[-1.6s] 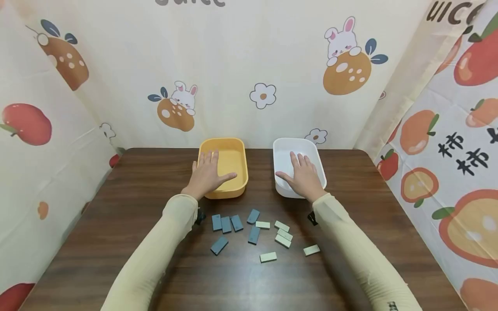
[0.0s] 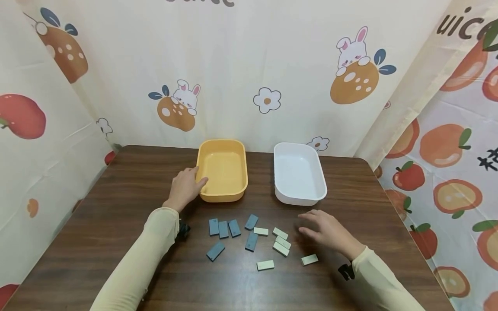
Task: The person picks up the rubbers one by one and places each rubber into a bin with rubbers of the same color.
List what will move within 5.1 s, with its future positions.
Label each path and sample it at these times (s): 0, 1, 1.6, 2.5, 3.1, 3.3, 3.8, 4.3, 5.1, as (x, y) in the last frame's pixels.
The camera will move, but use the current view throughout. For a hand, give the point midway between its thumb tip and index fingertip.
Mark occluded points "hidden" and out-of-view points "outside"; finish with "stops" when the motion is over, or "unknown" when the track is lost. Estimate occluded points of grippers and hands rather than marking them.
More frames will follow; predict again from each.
pale green rubber: (309, 259) (307, 261) (305, 255) (308, 227) (311, 203) (310, 198) (302, 189) (292, 188) (286, 193)
right hand: (301, 225) (304, 264) (304, 257) (308, 229) (311, 206) (309, 201) (302, 190) (292, 190) (287, 195)

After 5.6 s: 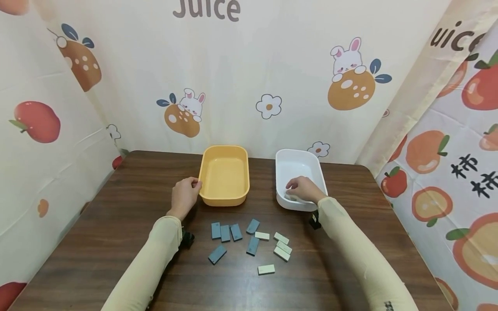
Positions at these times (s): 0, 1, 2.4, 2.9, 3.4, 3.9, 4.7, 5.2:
left hand: (198, 182) (199, 182) (199, 182) (198, 181) (208, 183) (223, 199) (223, 231) (220, 234)
right hand: (287, 193) (305, 182) (327, 192) stops

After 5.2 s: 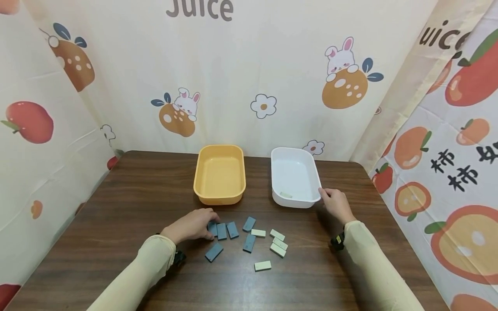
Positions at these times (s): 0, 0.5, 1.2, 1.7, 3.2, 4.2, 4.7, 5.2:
blue-grey rubber: (212, 229) (211, 226) (215, 213) (216, 200) (213, 186) (216, 189) (214, 191) (212, 193)
left hand: (216, 233) (213, 230) (217, 216) (219, 202) (216, 187) (217, 193) (214, 195) (216, 182)

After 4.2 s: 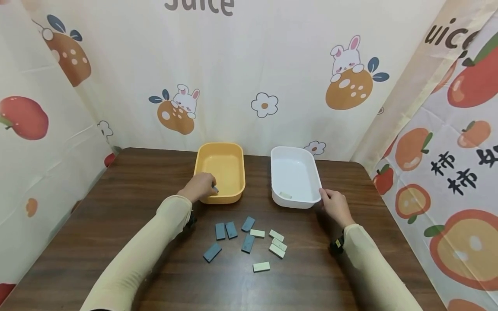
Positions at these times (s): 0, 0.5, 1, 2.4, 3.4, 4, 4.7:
left hand: (215, 193) (213, 195) (214, 182) (193, 179) stops
right hand: (322, 196) (322, 196) (322, 198) (322, 198) (330, 187) (307, 195) (278, 220)

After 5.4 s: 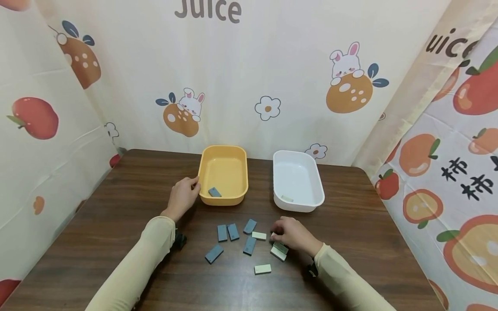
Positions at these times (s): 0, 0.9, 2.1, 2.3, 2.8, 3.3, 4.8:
pale green rubber: (276, 238) (275, 234) (284, 209) (288, 204) (296, 195) (297, 192) (296, 198)
right hand: (272, 239) (274, 235) (283, 211) (286, 206) (294, 197) stops

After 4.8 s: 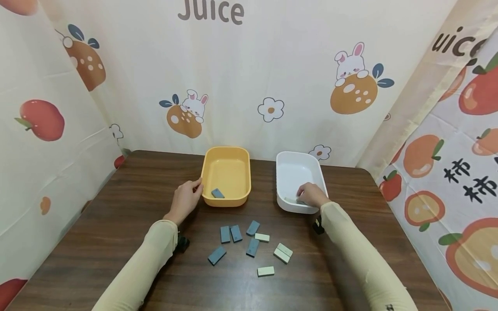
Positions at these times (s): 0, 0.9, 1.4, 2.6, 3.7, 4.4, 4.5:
left hand: (201, 182) (201, 183) (201, 183) (201, 182) (210, 186) (229, 205) (230, 208)
right hand: (299, 200) (306, 187) (317, 186) (328, 197) stops

